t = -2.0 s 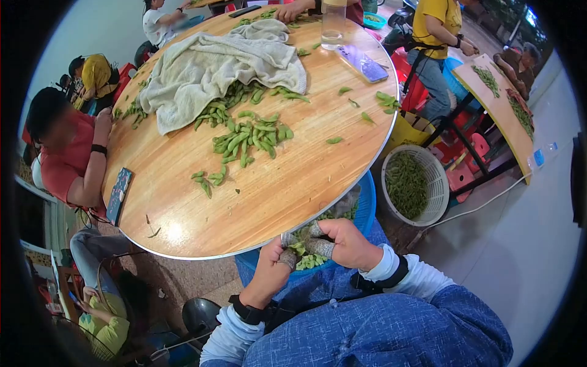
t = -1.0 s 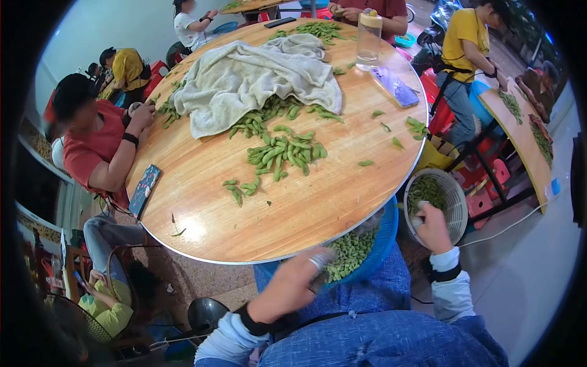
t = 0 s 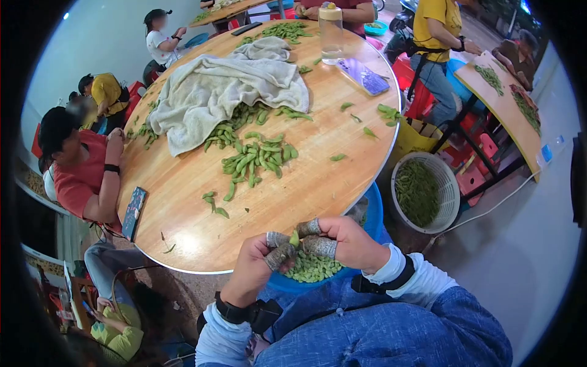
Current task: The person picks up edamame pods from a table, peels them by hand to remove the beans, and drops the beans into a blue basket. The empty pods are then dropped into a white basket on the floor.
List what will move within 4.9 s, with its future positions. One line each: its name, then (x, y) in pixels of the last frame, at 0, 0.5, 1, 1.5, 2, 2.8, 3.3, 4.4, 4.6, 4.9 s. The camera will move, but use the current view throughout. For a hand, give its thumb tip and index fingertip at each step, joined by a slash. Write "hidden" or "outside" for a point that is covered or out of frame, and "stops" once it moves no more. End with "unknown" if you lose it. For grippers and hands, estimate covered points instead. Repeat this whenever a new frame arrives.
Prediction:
green edamame pod: (294, 239) (306, 250) (307, 250) (307, 254) (311, 263) hidden hidden hidden hidden hidden
green edamame pod: (230, 192) (230, 192) (230, 192) (230, 192) (230, 192) (232, 193) (282, 235) (319, 259) stops
left hand: (290, 248)/(295, 244) (305, 259)/(305, 259) (310, 257)/(306, 252) (306, 260)/(310, 258) (303, 271)/(314, 256) (229, 194)/(226, 188) (276, 243)/(273, 238) (306, 277)/(309, 268) stops
right hand: (306, 248)/(295, 241) (314, 253)/(309, 253) (314, 254)/(306, 251) (314, 258)/(310, 255) (317, 268)/(320, 263) (400, 203)/(397, 203) (332, 258)/(330, 254) (328, 256)/(320, 261) stops

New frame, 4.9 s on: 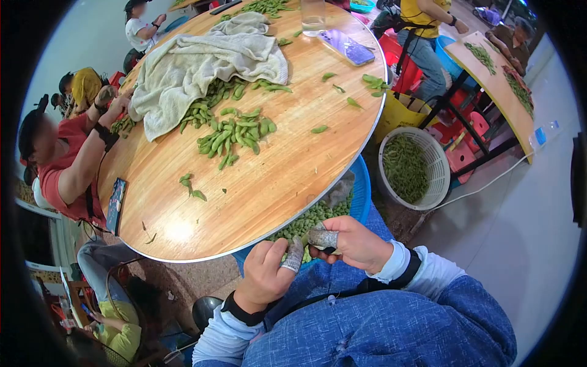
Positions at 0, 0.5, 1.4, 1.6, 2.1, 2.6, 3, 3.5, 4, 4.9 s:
green edamame pod: (305, 240) (301, 243) (297, 238) (299, 242) (299, 239) (297, 241) (344, 195) hidden hidden hidden
green edamame pod: (188, 185) (188, 185) (188, 185) (188, 185) (188, 185) (188, 185) (188, 185) (186, 187) (272, 230) (279, 228)
left hand: (292, 263)/(294, 251) (295, 254)/(291, 244) (303, 248)/(295, 236) (302, 251)/(301, 244) (300, 249)/(299, 238) (293, 245)/(298, 239) (275, 253)/(274, 239) (181, 191)/(184, 181) (260, 228)/(264, 221) (280, 239)/(276, 229)
right hand: (315, 238)/(307, 244) (307, 243)/(304, 247) (311, 240)/(311, 237) (305, 243)/(307, 240) (314, 244)/(311, 238) (305, 241)/(301, 237) (359, 190)/(353, 189) (369, 185)/(365, 187) (284, 233)/(276, 228) (288, 239)/(284, 240)

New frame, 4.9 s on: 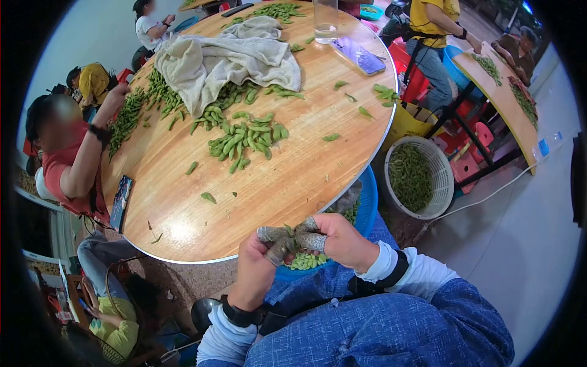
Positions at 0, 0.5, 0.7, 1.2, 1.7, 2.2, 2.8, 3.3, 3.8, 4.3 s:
green edamame pod: (208, 197) (208, 197) (208, 197) (208, 197) (208, 197) (207, 198) (291, 241) (294, 244) (298, 243) (300, 241)
left hand: (292, 244)/(287, 234) (296, 258)/(292, 240) (290, 264)/(291, 239) (295, 256)/(295, 247) (287, 264)/(291, 247) (202, 198)/(203, 192) (278, 240)/(284, 239) (283, 244)/(287, 243) (288, 248)/(291, 244) (303, 256)/(293, 241)
right hand: (300, 244)/(295, 245) (303, 245)/(295, 240) (302, 248)/(294, 242) (313, 251)/(302, 250) (377, 197)/(375, 190) (352, 217)/(346, 211) (301, 248)/(293, 247) (303, 252)/(297, 253) (304, 254)/(297, 254) (304, 245)/(298, 242)

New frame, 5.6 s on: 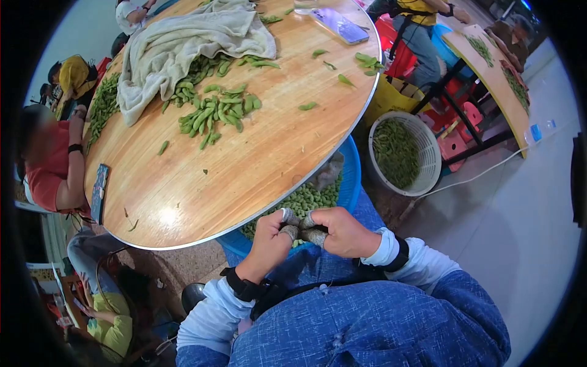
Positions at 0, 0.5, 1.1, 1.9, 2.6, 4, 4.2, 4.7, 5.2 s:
green edamame pod: (299, 230) (332, 200) hidden hidden hidden hidden hidden hidden hidden
green edamame pod: (163, 148) (163, 148) (163, 148) (166, 152) (235, 192) (280, 227) (281, 226) (285, 230) (288, 232)
left hand: (291, 229)/(301, 226) (283, 229)/(293, 219) (294, 231)/(291, 227) (171, 162)/(167, 150) (226, 192)/(226, 178) (267, 246)/(260, 244) (266, 248)/(261, 243) (271, 250)/(265, 244) (274, 253)/(270, 248)
right hand: (311, 236)/(311, 230) (343, 198)/(343, 193) (341, 214)/(339, 207) (403, 155)/(398, 152) (292, 215)/(286, 209) (288, 235)/(277, 232) (287, 236)/(278, 233) (289, 238)/(280, 235) (292, 236)/(283, 233)

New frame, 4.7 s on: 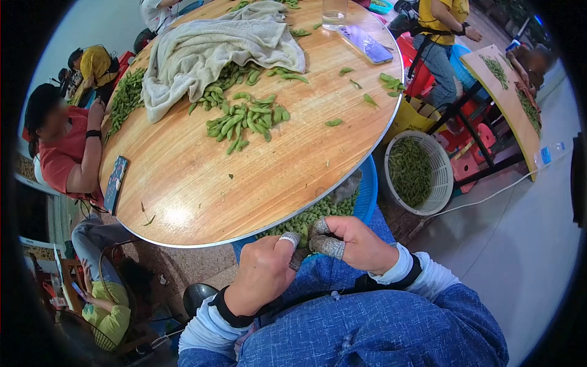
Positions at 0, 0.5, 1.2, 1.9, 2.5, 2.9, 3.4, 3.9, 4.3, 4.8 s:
green edamame pod: hidden hidden hidden hidden hidden (225, 133) (295, 215) (303, 219) stops
left hand: (292, 256)/(288, 250) (294, 259)/(291, 254) (300, 243)/(301, 236) (295, 239)/(299, 225) (226, 132)/(222, 124) (218, 135)/(218, 132) (281, 223)/(286, 223) (294, 230)/(294, 228) (300, 232)/(298, 231) (303, 234)/(299, 222)
right hand: (312, 245)/(303, 242) (314, 244)/(305, 240) (317, 245)/(319, 240) (313, 248)/(314, 242) (406, 187)/(403, 184) (359, 204)/(353, 199) (306, 221)/(294, 214) (311, 231)/(304, 227) (313, 232)/(305, 228) (311, 224)/(307, 220)

